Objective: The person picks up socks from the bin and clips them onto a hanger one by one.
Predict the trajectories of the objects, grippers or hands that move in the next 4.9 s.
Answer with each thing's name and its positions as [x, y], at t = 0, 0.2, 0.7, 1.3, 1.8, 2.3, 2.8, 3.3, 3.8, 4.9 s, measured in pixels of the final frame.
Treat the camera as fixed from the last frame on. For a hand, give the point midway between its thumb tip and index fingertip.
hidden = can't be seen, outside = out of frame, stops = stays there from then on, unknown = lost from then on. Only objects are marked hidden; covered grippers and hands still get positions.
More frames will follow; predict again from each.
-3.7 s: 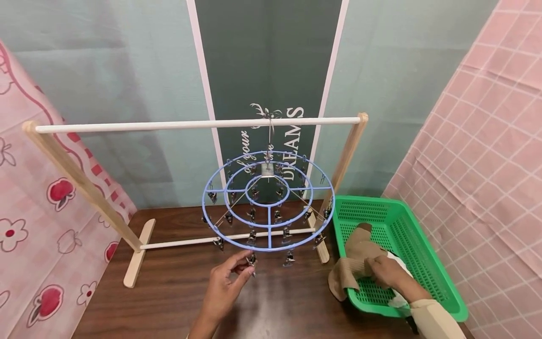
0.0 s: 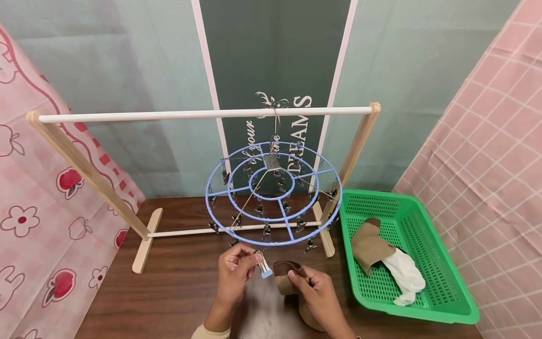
brown sock: [296, 298] [297, 298] [293, 297] [291, 297] [289, 301] [288, 301] [288, 298] [287, 296] [284, 292] [272, 280]
left hand: [262, 261] [261, 260] [262, 262] [263, 263] [262, 262] [260, 259] [257, 257] [255, 257] [252, 254] [249, 253]
right hand: [298, 284] [296, 285] [292, 285] [287, 285] [290, 284] [320, 272] [350, 261] [369, 250] [381, 237] [378, 235]

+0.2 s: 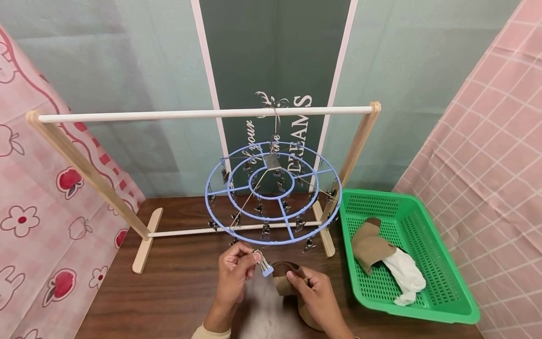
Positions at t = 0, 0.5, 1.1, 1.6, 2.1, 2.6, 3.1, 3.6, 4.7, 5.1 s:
brown sock: [296, 298] [293, 297] [291, 297] [289, 301] [287, 301] [288, 298] [287, 296] [284, 292] [272, 282] [272, 282]
left hand: [261, 260] [261, 262] [263, 263] [262, 262] [259, 258] [257, 257] [255, 257] [251, 253] [249, 252] [258, 252]
right hand: [296, 285] [292, 285] [287, 285] [290, 284] [320, 272] [350, 261] [369, 250] [382, 236] [378, 235] [382, 233]

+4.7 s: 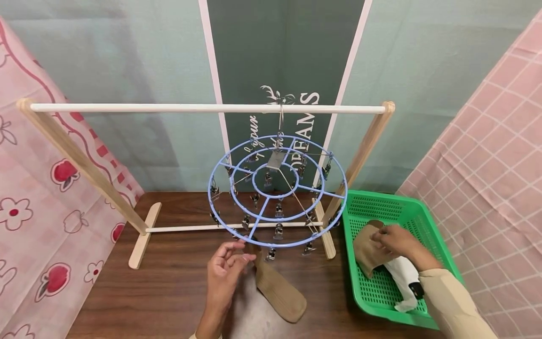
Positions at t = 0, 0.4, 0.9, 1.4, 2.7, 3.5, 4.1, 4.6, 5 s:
brown sock: [368, 249] [370, 248] [369, 247] [368, 247] [368, 245] [362, 239] [364, 239] [364, 233] [368, 229]
left hand: [249, 255] [258, 255] [267, 257] [271, 259] [281, 269] [281, 274] stops
right hand: [382, 240] [387, 238] [392, 234] [387, 234] [375, 218] [373, 215] [381, 219] [383, 211] [392, 209]

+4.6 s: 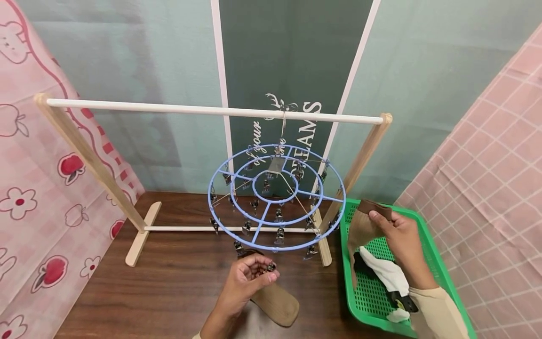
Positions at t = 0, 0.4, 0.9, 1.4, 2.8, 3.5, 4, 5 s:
brown sock: [360, 235] [364, 231] [369, 231] [353, 253] [284, 296] [283, 298] stops
right hand: [379, 217] [388, 216] [398, 212] [376, 230] [294, 283] [290, 289] [289, 288] [282, 288]

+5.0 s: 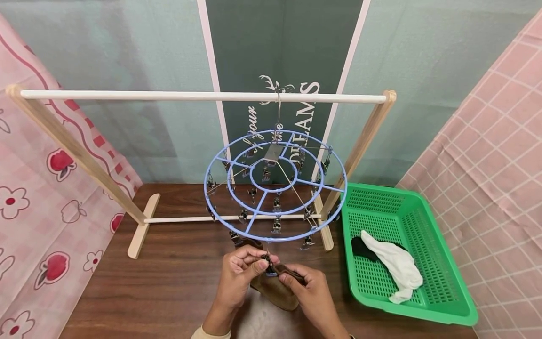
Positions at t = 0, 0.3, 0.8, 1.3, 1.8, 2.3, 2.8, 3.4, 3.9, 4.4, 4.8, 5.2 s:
brown sock: [281, 289] [281, 290] [281, 290] [282, 287] [286, 284] [288, 279] [294, 273] [299, 267] [300, 265] [300, 264] [301, 264] [295, 262]
left hand: [272, 262] [273, 263] [276, 261] [263, 261] [236, 252] [228, 247] [229, 245] [241, 244] [247, 246] [247, 250] stops
right hand: [283, 278] [284, 279] [286, 279] [295, 277] [303, 275] [315, 269] [324, 262] [331, 258] [332, 254] [335, 254] [348, 252] [379, 240]

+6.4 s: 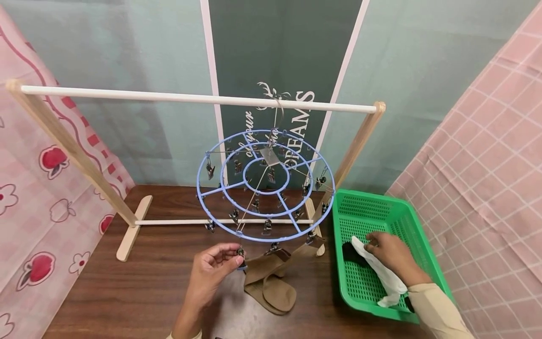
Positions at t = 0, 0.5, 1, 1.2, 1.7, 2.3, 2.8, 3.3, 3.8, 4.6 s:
white sock: [379, 267] [378, 267] [373, 268] [371, 268] [359, 246] [356, 273] [312, 271] [291, 276] [286, 276] [286, 273]
left hand: [244, 258] [248, 261] [249, 261] [250, 262] [254, 261] [257, 262] stops
right hand: [373, 247] [375, 249] [368, 260] [366, 256] [362, 230] [339, 243] [315, 263] [298, 266] [294, 267] [293, 267]

